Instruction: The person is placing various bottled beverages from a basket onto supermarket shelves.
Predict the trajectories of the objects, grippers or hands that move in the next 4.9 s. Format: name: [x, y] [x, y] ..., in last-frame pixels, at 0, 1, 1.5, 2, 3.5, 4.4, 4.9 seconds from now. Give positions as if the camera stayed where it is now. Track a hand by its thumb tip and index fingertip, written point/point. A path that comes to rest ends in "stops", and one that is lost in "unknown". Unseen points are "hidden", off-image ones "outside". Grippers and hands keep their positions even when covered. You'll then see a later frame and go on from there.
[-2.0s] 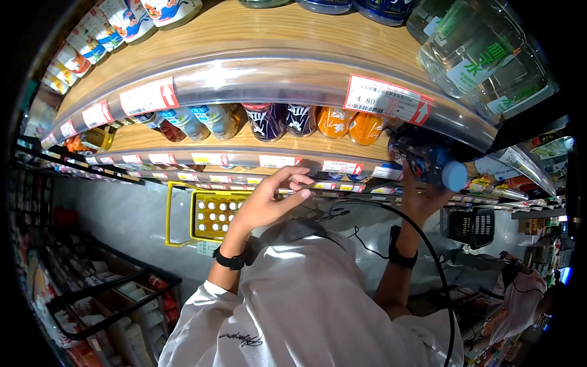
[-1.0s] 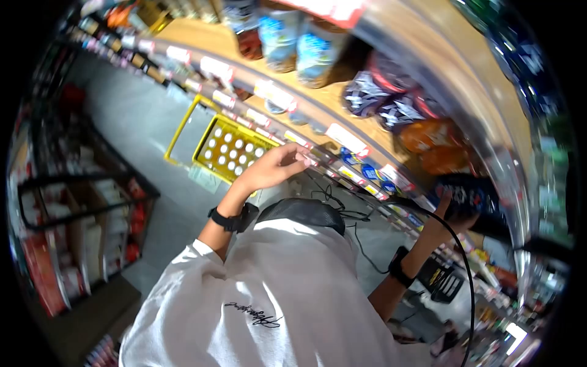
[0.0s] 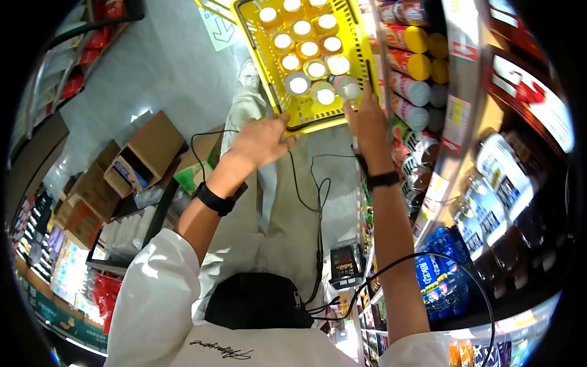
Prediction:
blue-label sports drink bottle with white cap: [347, 88] [292, 145] [242, 126] [251, 200] hidden hidden hidden
green-label sports drink bottle with white cap: [323, 94] [323, 94] [323, 98] [351, 253] hidden hidden hidden
left hand: [294, 136]/[284, 119] [274, 147]/[285, 113] [228, 154]/[228, 123] [216, 354]/[279, 308] unknown
right hand: [346, 98]/[366, 79] [345, 104]/[353, 111] [313, 100]/[331, 97] [380, 297]/[371, 299] outside unknown

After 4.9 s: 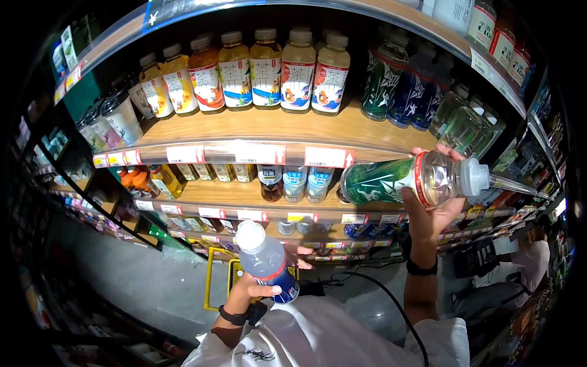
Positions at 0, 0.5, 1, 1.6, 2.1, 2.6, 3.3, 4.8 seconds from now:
blue-label sports drink bottle with white cap: [267, 264] [244, 265] [226, 300] [266, 297] [282, 286] [284, 282] [278, 283] hidden
green-label sports drink bottle with white cap: [408, 181] [321, 244] [292, 278] [281, 274] [281, 273] [281, 273] [281, 273] hidden
left hand: [278, 289]/[283, 259] [271, 278]/[264, 253] [241, 299]/[228, 294] [276, 299]/[266, 291] [288, 290]/[280, 280] [291, 285]/[282, 276] [266, 296]/[263, 295] [255, 241]/[255, 240]
right hand: [399, 187]/[450, 146] [328, 258]/[314, 232] [294, 283]/[286, 273] [283, 278]/[279, 269] [281, 274]/[279, 267] [284, 284]/[282, 276] [287, 292]/[287, 284] [376, 100]/[397, 95]

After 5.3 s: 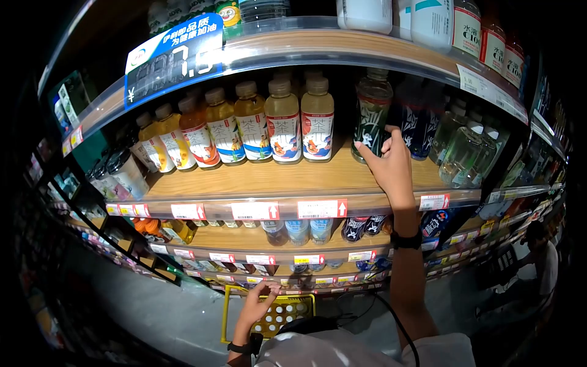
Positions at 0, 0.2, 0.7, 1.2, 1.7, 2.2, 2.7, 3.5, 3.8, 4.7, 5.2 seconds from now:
green-label sports drink bottle with white cap: [371, 117] [366, 119] [370, 122] [365, 132] [372, 129] [383, 130] [383, 126] [358, 153] [275, 262] [288, 293] [293, 292]
left hand: [277, 289]/[276, 285] [274, 287]/[275, 284] [282, 284]/[282, 278] [289, 291]/[290, 279] [287, 293]/[288, 282] [287, 292]/[289, 283] [284, 292]/[287, 283] [287, 288]/[290, 278] [291, 299]/[274, 249] [277, 301]/[294, 286] [280, 297]/[299, 286]
right hand: [358, 144]/[384, 130] [357, 143]/[384, 131] [357, 147]/[386, 139] [371, 136]/[389, 136] [375, 148]/[393, 155] [384, 148]/[404, 131] [387, 150]/[401, 136] [369, 179]/[391, 165] [298, 284]/[306, 257] [295, 312]/[303, 286] [297, 308]/[305, 295]

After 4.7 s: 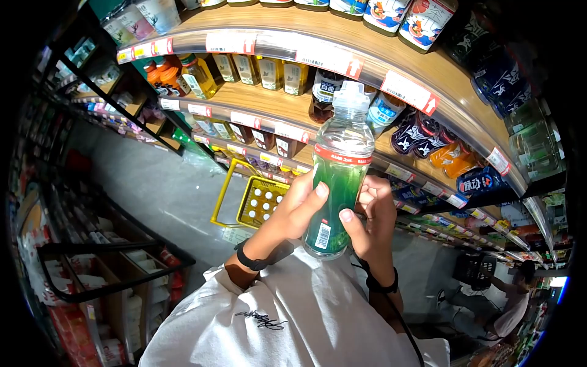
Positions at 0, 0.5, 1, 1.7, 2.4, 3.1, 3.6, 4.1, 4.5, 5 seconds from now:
green-label sports drink bottle with white cap: [338, 179] [344, 179] [361, 179] [370, 165] [377, 151] [425, 150] [519, 121] [510, 57] [498, 55] [496, 54]
left hand: [325, 185]/[344, 172] [327, 181]/[349, 175] [349, 175]/[363, 164] [336, 165]/[360, 162] [359, 183]/[370, 160] [391, 185]/[399, 135] [401, 57]/[391, 28] [392, 50]/[378, 39] stops
right hand: [336, 208]/[359, 176] [342, 203]/[357, 189] [388, 207]/[392, 216] [352, 171]/[359, 139] [362, 162]/[375, 128] [383, 188]/[393, 133] [468, 103]/[518, 85] [488, 48]/[509, 47] [473, 57]/[493, 64] [473, 66]/[494, 70]

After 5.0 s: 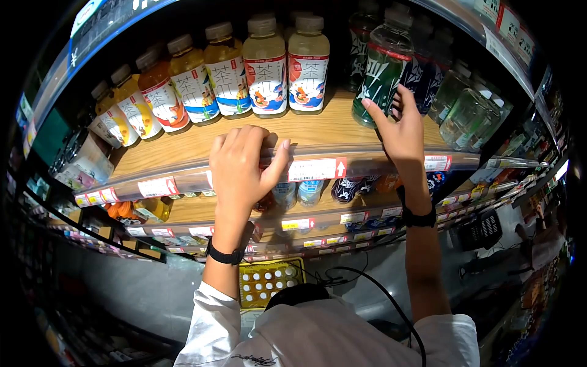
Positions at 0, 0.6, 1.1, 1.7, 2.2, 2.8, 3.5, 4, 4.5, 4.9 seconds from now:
green-label sports drink bottle with white cap: [383, 72] [374, 64] stops
clear coconut water bottle with white cap: [466, 116] [466, 116] [466, 116] [469, 109] [465, 116] [308, 235] [316, 223] [323, 237] stops
left hand: [283, 140]/[268, 140] [282, 141]/[268, 141] [282, 141]/[268, 143] [283, 144]/[264, 147] [277, 150]/[264, 146] [273, 284]/[293, 204] [276, 229]/[297, 209] [293, 244]/[292, 227] [299, 245]/[297, 230] [297, 238]/[296, 221]
right hand: [367, 98]/[393, 82] [365, 104]/[384, 81] [382, 99]/[393, 83] [454, 107]/[488, 116] [447, 112]/[484, 116] [282, 281]/[314, 205] [322, 230]/[323, 183] [381, 227]/[298, 189] [389, 223]/[309, 191] [375, 235]/[309, 189]

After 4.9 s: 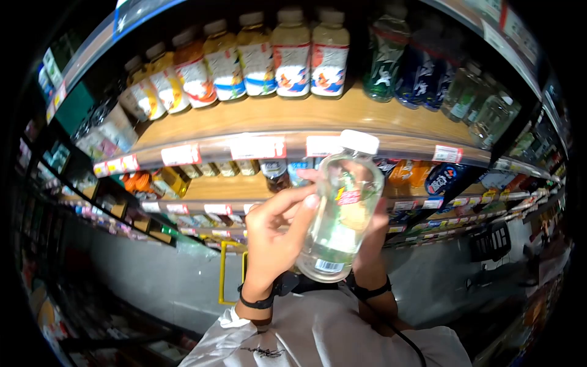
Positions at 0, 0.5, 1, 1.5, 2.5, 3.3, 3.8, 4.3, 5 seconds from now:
blue Mizone bottle with light blue cap: [445, 179] [445, 179] hidden hidden hidden [446, 177] [448, 187] [448, 198] [403, 229]
clear coconut water bottle with white cap: [340, 208] [355, 202] [486, 151] [478, 116] [475, 112] [466, 117] stops
left hand: [312, 200]/[312, 185] [331, 174]/[312, 137] [287, 110]/[274, 92] [286, 114]/[275, 97] [292, 115]/[291, 111] [334, 198]/[313, 170] [334, 254]/[322, 235] [366, 267]/[361, 253] [399, 244]/[387, 239]
right hand: [386, 194]/[326, 157] [376, 214]/[363, 157] [492, 145]/[517, 151] [464, 98]/[499, 104] [467, 103]/[496, 102] [440, 164]/[460, 160] [440, 180]/[466, 174] [443, 193]/[466, 184] [435, 222]/[424, 204]

